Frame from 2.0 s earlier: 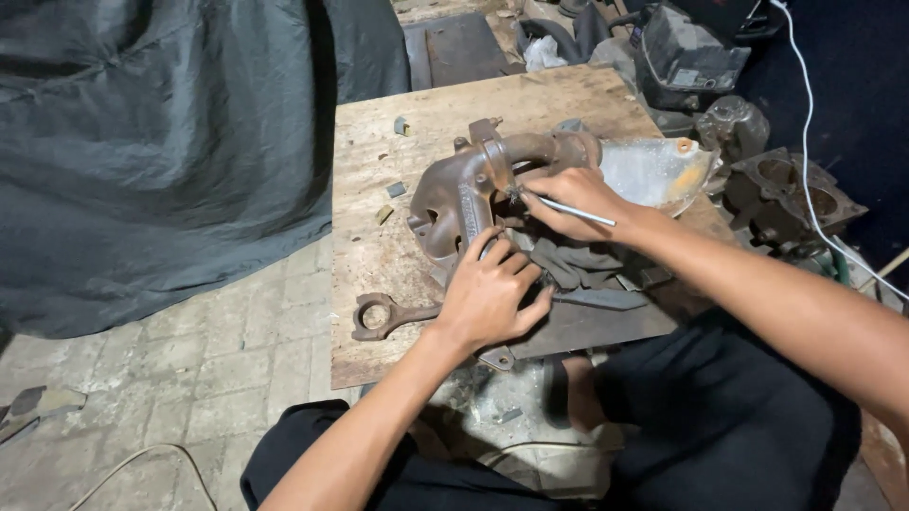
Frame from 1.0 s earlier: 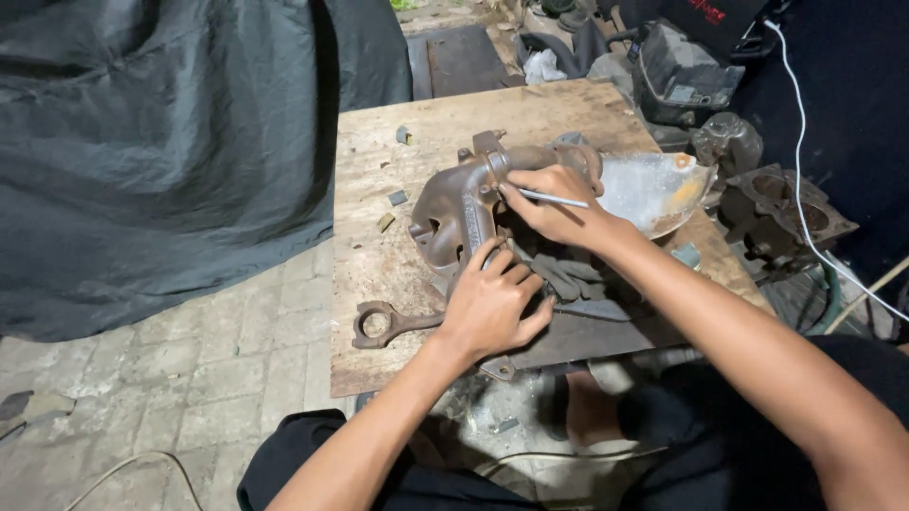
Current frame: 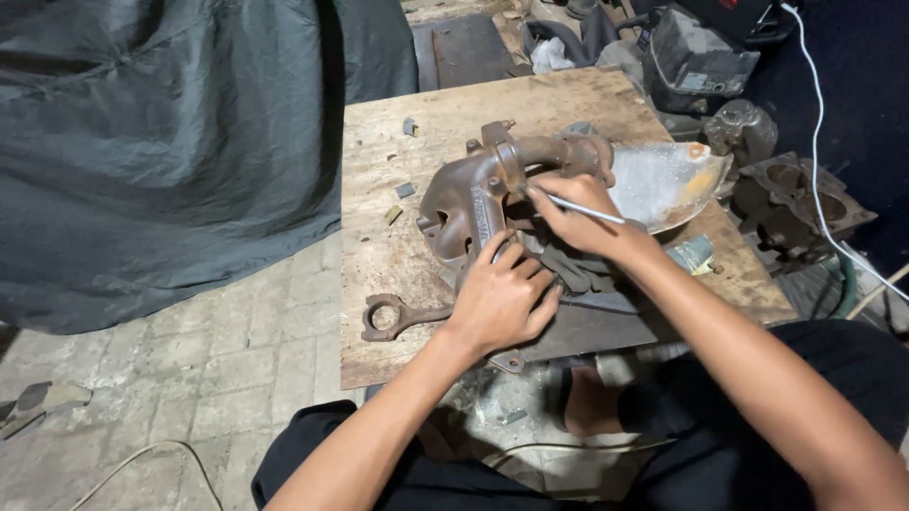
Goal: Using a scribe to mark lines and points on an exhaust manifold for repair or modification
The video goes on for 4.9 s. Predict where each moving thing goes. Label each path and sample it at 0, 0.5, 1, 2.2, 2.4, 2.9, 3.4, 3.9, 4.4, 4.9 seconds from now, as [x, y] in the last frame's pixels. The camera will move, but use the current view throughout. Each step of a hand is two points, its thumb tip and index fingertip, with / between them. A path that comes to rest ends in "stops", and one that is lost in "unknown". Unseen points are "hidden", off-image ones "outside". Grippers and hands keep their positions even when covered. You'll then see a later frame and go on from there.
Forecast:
silver metal scribe: [577, 207] [582, 210] [570, 202] [565, 203] [565, 205] [586, 212] [575, 220] [576, 220] [555, 207] [550, 195]
right hand: [529, 191]/[542, 209] [539, 197]/[556, 216] [530, 192]/[544, 211] [521, 187]/[543, 207] [522, 189]/[539, 210] [540, 187]/[533, 211] [533, 198]/[538, 220] [535, 196]/[538, 217] [513, 186]/[530, 203] [519, 171]/[539, 195]

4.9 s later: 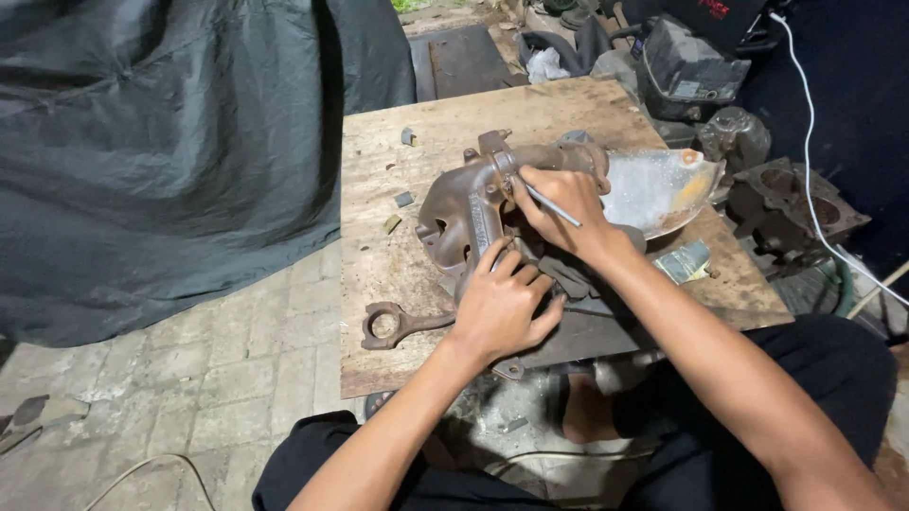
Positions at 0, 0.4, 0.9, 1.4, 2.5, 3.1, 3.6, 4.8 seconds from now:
silver metal scribe: [547, 202] [546, 210] [563, 237] [554, 217] [548, 212] [564, 235] stops
right hand: [516, 178]/[536, 202] [515, 183]/[536, 201] [537, 217]/[552, 233] [517, 184]/[530, 201] [514, 186]/[524, 202] [530, 205]/[539, 226] [527, 204]/[536, 224] [547, 210]/[546, 211]

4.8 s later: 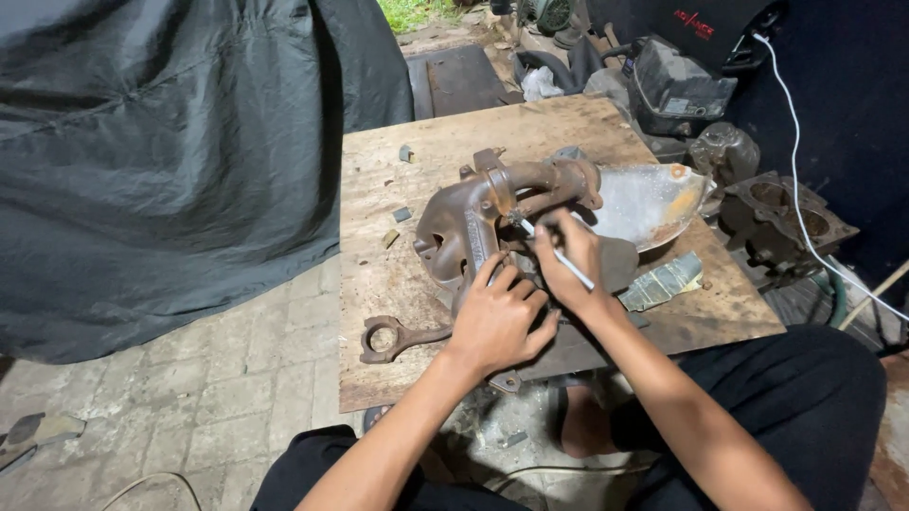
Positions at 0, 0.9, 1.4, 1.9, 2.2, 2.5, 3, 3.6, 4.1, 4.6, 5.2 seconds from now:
silver metal scribe: [557, 254] [532, 247] [528, 245] [533, 256] [529, 244] [532, 252] [533, 245] [553, 253] [546, 260] [549, 253] [539, 215]
right hand: [540, 226]/[539, 227] [515, 220]/[525, 230] [511, 218]/[522, 228] [514, 229]/[520, 230] [512, 222]/[522, 230] [513, 229]/[525, 236] [517, 219]/[528, 229] [528, 224]/[529, 244] [523, 232]/[530, 255] [527, 225]/[536, 253] [511, 196]/[519, 220]

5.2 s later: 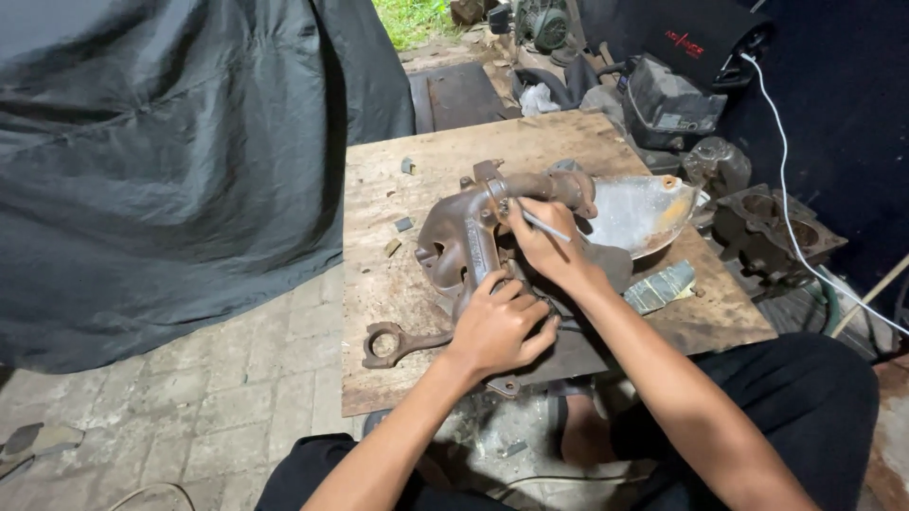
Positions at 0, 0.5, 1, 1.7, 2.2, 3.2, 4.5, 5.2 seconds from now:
silver metal scribe: [538, 223] [548, 219] [546, 258] [546, 221] [566, 247] [566, 218] [565, 239] [554, 236]
right hand: [512, 205]/[519, 227] [516, 204]/[522, 228] [521, 224]/[527, 248] [516, 204]/[525, 229] [535, 232]/[543, 225] [571, 197]/[552, 212] [544, 230]/[540, 229] [535, 229]/[529, 223]

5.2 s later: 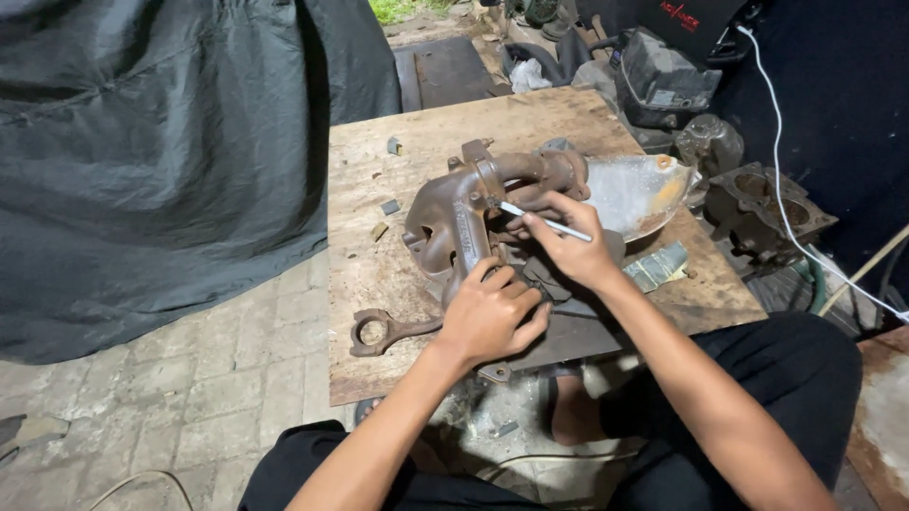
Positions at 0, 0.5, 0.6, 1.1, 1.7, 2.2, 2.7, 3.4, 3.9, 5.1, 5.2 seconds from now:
silver metal scribe: [544, 221] [548, 214] [557, 212] [546, 204] [563, 220] [555, 222] [538, 220] [546, 238] [529, 226] [521, 236] [524, 243]
right hand: [524, 214]/[518, 207] [527, 208]/[519, 218] [536, 206]/[528, 211] [523, 199]/[510, 204] [542, 218]/[531, 231] [528, 220]/[518, 223] [510, 209]/[504, 222] [528, 225]/[525, 240] [514, 212]/[507, 216] [505, 223]/[511, 227] [507, 230]/[513, 233]

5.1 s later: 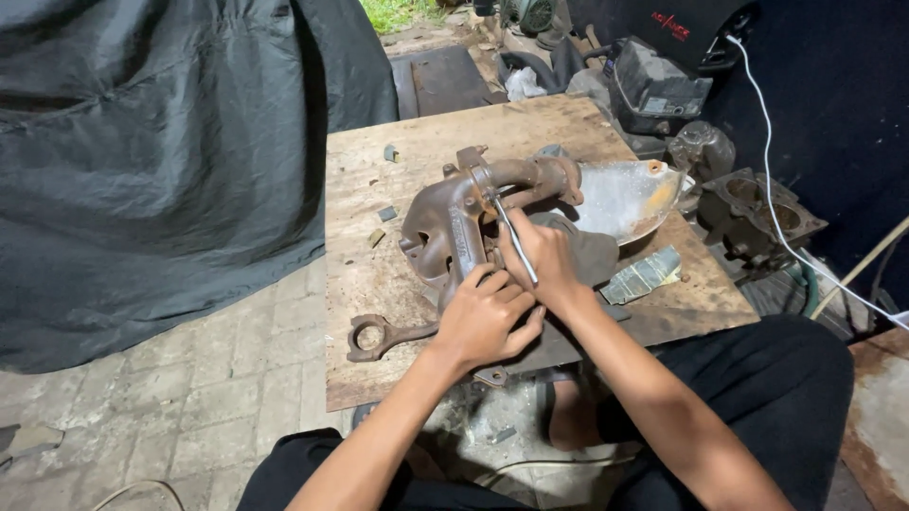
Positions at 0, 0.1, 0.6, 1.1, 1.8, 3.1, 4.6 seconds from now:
silver metal scribe: [516, 240] [518, 247] [520, 260] [524, 259] [527, 250] [514, 254] [506, 228]
right hand: [499, 227]/[505, 231] [501, 234]/[507, 237] [505, 253]/[511, 251] [511, 246]/[517, 252] [512, 235]/[513, 246] [502, 254]/[508, 243] [492, 209]/[493, 216]

